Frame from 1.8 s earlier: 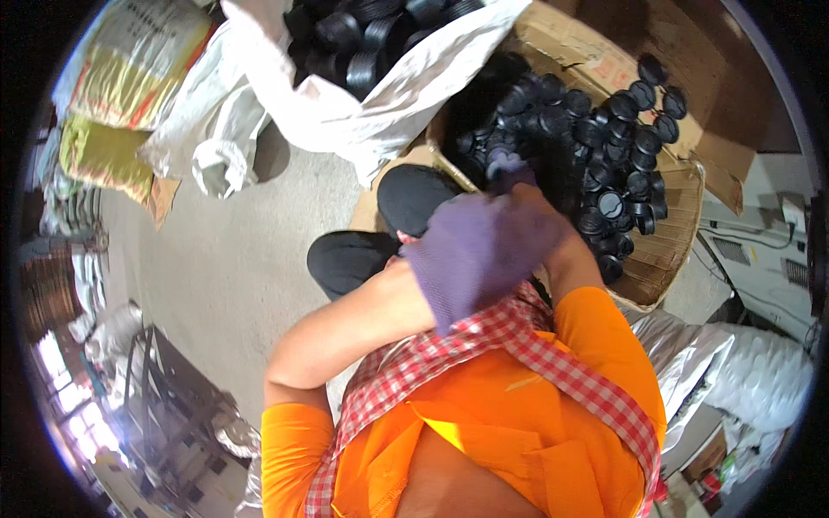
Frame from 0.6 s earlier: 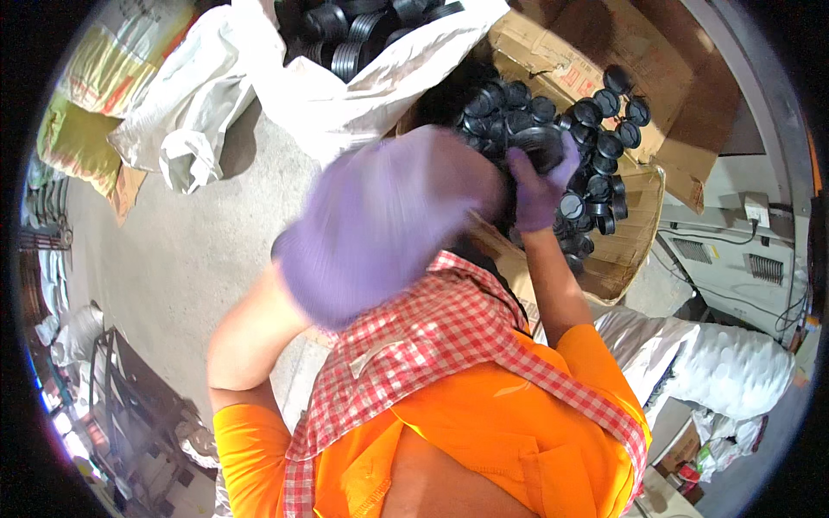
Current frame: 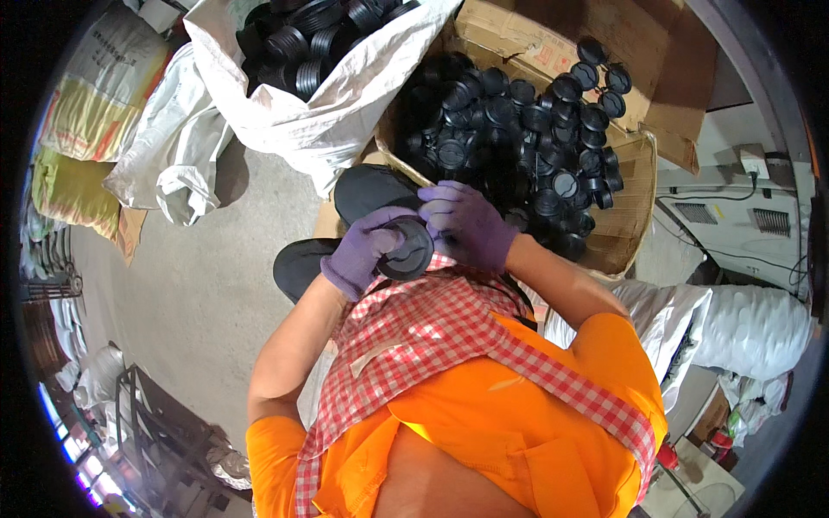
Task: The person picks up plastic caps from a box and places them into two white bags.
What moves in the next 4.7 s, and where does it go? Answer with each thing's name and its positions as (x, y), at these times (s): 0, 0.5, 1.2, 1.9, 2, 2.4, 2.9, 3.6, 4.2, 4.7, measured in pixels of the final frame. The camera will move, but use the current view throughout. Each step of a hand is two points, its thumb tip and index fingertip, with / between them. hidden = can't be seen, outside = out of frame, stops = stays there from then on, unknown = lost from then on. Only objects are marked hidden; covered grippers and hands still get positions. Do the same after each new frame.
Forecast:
bunch of black plastic caps: (409, 247) (413, 221) (301, 38) stops
bunch of black plastic caps: hidden hidden hidden (419, 227) (416, 240) (411, 215) (424, 217) (262, 10) hidden hidden
bunch of black plastic caps: hidden hidden hidden hidden hidden hidden hidden hidden (424, 146) (447, 197)
left hand: (398, 245)/(414, 216) (392, 218)/(402, 176) (447, 179)/(436, 122) (411, 219)/(420, 191) (412, 228)/(420, 207) (395, 225)/(412, 207) (405, 216)/(417, 192) (349, 24)/outside (426, 164)/(409, 138) (418, 217)/(422, 182)
right hand: (440, 242)/(433, 227) (446, 186)/(441, 199) (511, 169)/(522, 156) (456, 217)/(451, 198) (456, 220)/(451, 210) (433, 234)/(438, 223) (421, 191)/(416, 165) (463, 128)/(461, 116) (438, 186)/(431, 178) (461, 210)/(448, 186)

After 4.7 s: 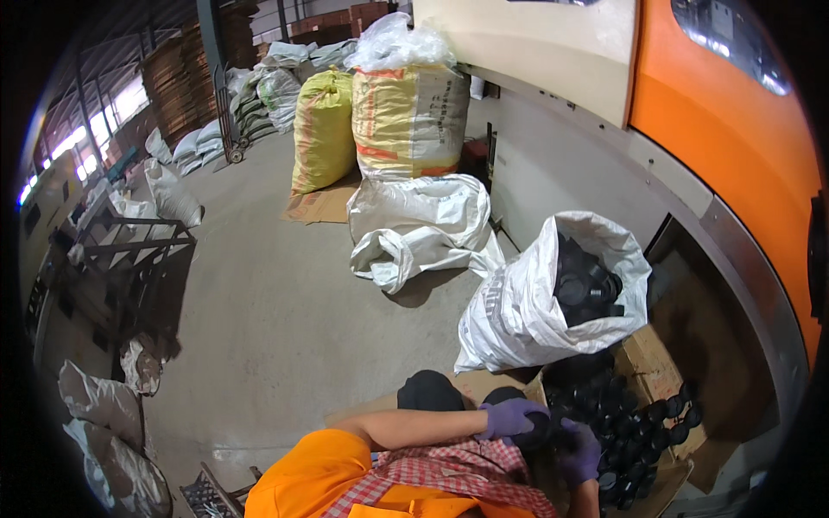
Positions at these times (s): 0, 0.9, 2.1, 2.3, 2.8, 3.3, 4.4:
bunch of black plastic caps: (544, 431) (520, 434) (585, 301) (585, 301) (585, 301) hidden hidden
bunch of black plastic caps: hidden hidden (508, 397) (495, 408) (494, 412) (563, 300) (567, 275)
left hand: (529, 426)/(547, 409) (532, 430)/(561, 417) (528, 397)/(538, 385) (518, 405)/(532, 392) (523, 406)/(537, 391) (590, 325)/(618, 296) (508, 419)/(522, 414)
right hand: (560, 438)/(566, 419) (569, 405)/(573, 392) (559, 416)/(568, 400) (532, 428)/(537, 409) (552, 411)/(542, 412) (545, 403)/(549, 403) (532, 432)/(536, 411)

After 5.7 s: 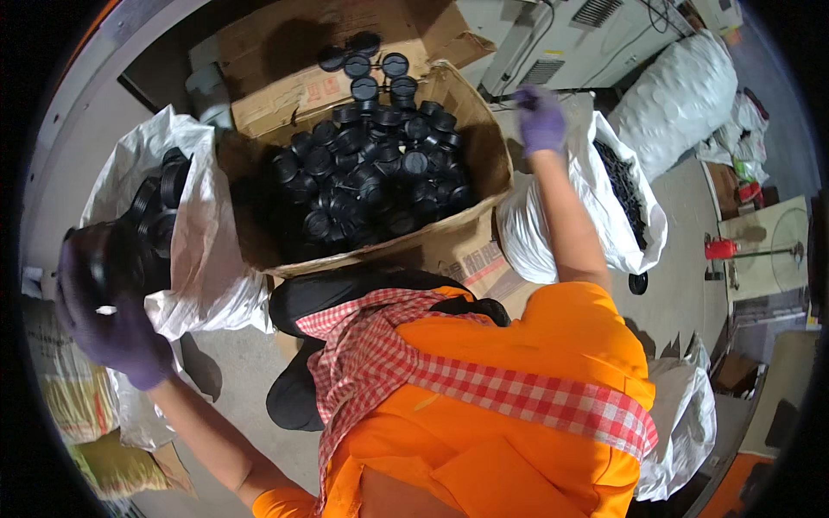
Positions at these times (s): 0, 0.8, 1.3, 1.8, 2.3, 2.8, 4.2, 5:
bunch of black plastic caps: (106, 263) (157, 269) (157, 269) (157, 269) (157, 269) (157, 269) hidden hidden
bunch of black plastic caps: (382, 78) (382, 78) (382, 78) (364, 76) (374, 113) hidden hidden hidden
bunch of black plastic caps: (347, 52) (347, 52) (347, 52) (347, 52) (342, 96) (296, 175) (108, 237) hidden
left hand: (104, 267)/(79, 242) (231, 304)/(211, 276) (302, 345)/(287, 327) (304, 368)/(293, 357) (300, 356)/(293, 346) (286, 269)/(263, 252) (216, 261)/(192, 236) (276, 312)/(260, 297)
right hand: (522, 103)/(522, 89) (412, 131)/(410, 112) (366, 172)/(368, 158) (365, 73)/(380, 43) (351, 118)/(355, 103) (326, 195)/(327, 187) (390, 181)/(388, 178) (315, 311)/(302, 288)

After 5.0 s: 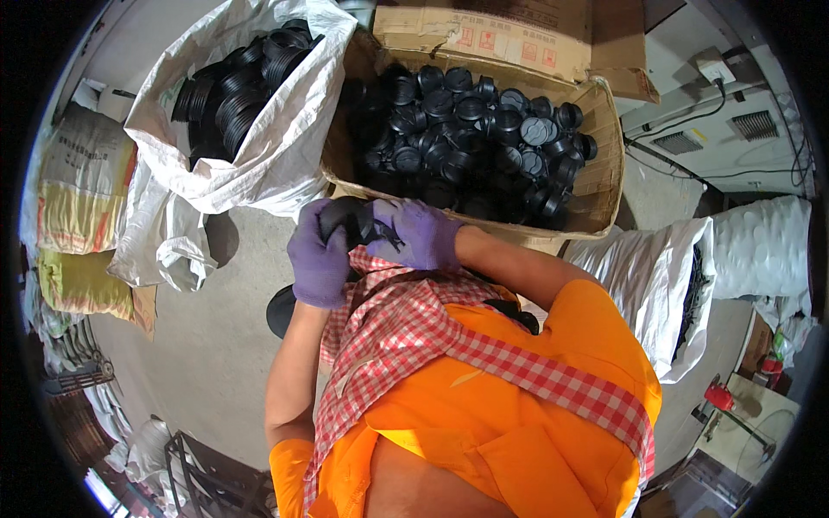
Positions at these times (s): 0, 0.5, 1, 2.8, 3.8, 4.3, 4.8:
bunch of black plastic caps: (350, 220) (367, 240) (374, 198) (192, 125) stops
bunch of black plastic caps: hidden hidden hidden (356, 229) (281, 109) (256, 64) (256, 64)
bunch of black plastic caps: hidden hidden hidden hidden hidden (370, 192) (355, 223)
left hand: (338, 227)/(329, 204) (352, 239)/(369, 210) (354, 209)/(375, 166) (342, 233)/(355, 199) (351, 214)/(351, 198) (360, 183)/(363, 166) (340, 221)/(355, 203)
right hand: (376, 246)/(375, 217) (365, 197)/(350, 184) (373, 161)/(366, 145) (371, 209)/(368, 199) (457, 177)/(459, 176) (402, 208)/(387, 194) (389, 219)/(374, 201)

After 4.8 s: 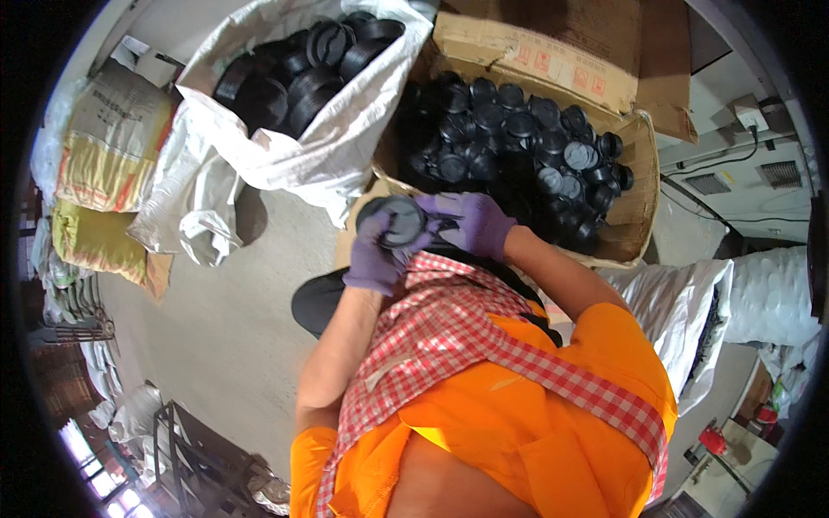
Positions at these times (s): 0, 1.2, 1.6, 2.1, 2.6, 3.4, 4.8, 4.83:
bunch of black plastic caps: (402, 223) (382, 129) (287, 63) hidden hidden hidden hidden hidden
bunch of black plastic caps: hidden hidden hidden hidden hidden (424, 201) (421, 229) (423, 224)
left hand: (387, 218)/(402, 202) (375, 136)/(399, 92) (267, 66)/(272, 25) (512, 361)/(550, 364) (429, 241)/(441, 213) (434, 215)/(415, 175) (409, 232)/(427, 194) (409, 227)/(433, 189)
right hand: (437, 224)/(424, 203) (622, 172)/(625, 156) (718, 292)/(729, 312) (567, 180)/(568, 171) (567, 229)/(580, 211) (454, 201)/(453, 179) (430, 193)/(414, 183) (431, 188)/(417, 176)

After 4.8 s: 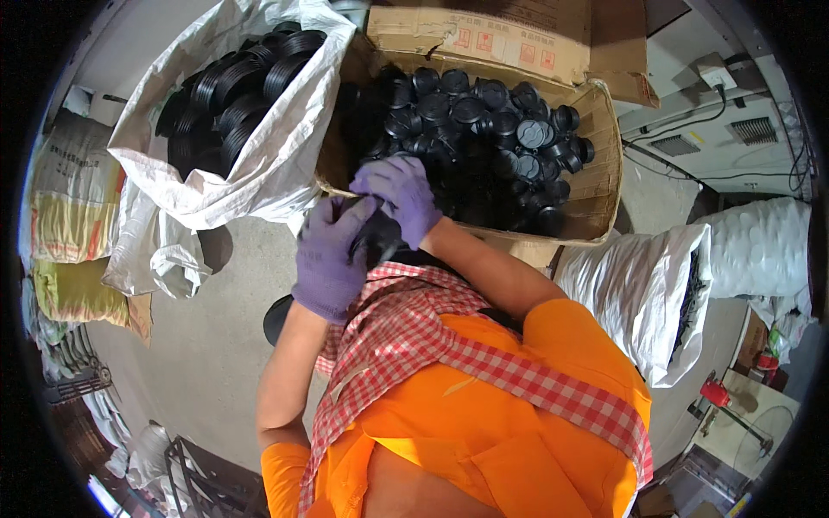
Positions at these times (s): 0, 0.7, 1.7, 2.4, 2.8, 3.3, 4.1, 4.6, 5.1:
bunch of black plastic caps: (370, 236) (200, 125) (200, 125) (200, 125) (200, 125) hidden hidden hidden hidden
bunch of black plastic caps: hidden hidden (367, 249) (358, 261) (389, 238) (247, 74) (238, 102) (227, 127) (227, 127)
bunch of black plastic caps: hidden hidden hidden hidden hidden hidden (444, 148) (395, 155) (340, 250)
left hand: (355, 241)/(372, 200) (298, 179)/(264, 128) (362, 251)/(367, 230) (309, 261)/(320, 227) (378, 251)/(389, 209) (246, 96)/(267, 58) (232, 119)/(236, 87) (341, 211)/(345, 194) (338, 249)/(334, 222)
right hand: (375, 195)/(359, 186) (474, 143)/(474, 128) (391, 243)/(373, 212) (386, 232)/(379, 232) (376, 208)/(369, 199) (340, 61)/(349, 66) (450, 131)/(452, 135) (409, 160)/(399, 162) (367, 255)/(349, 226)

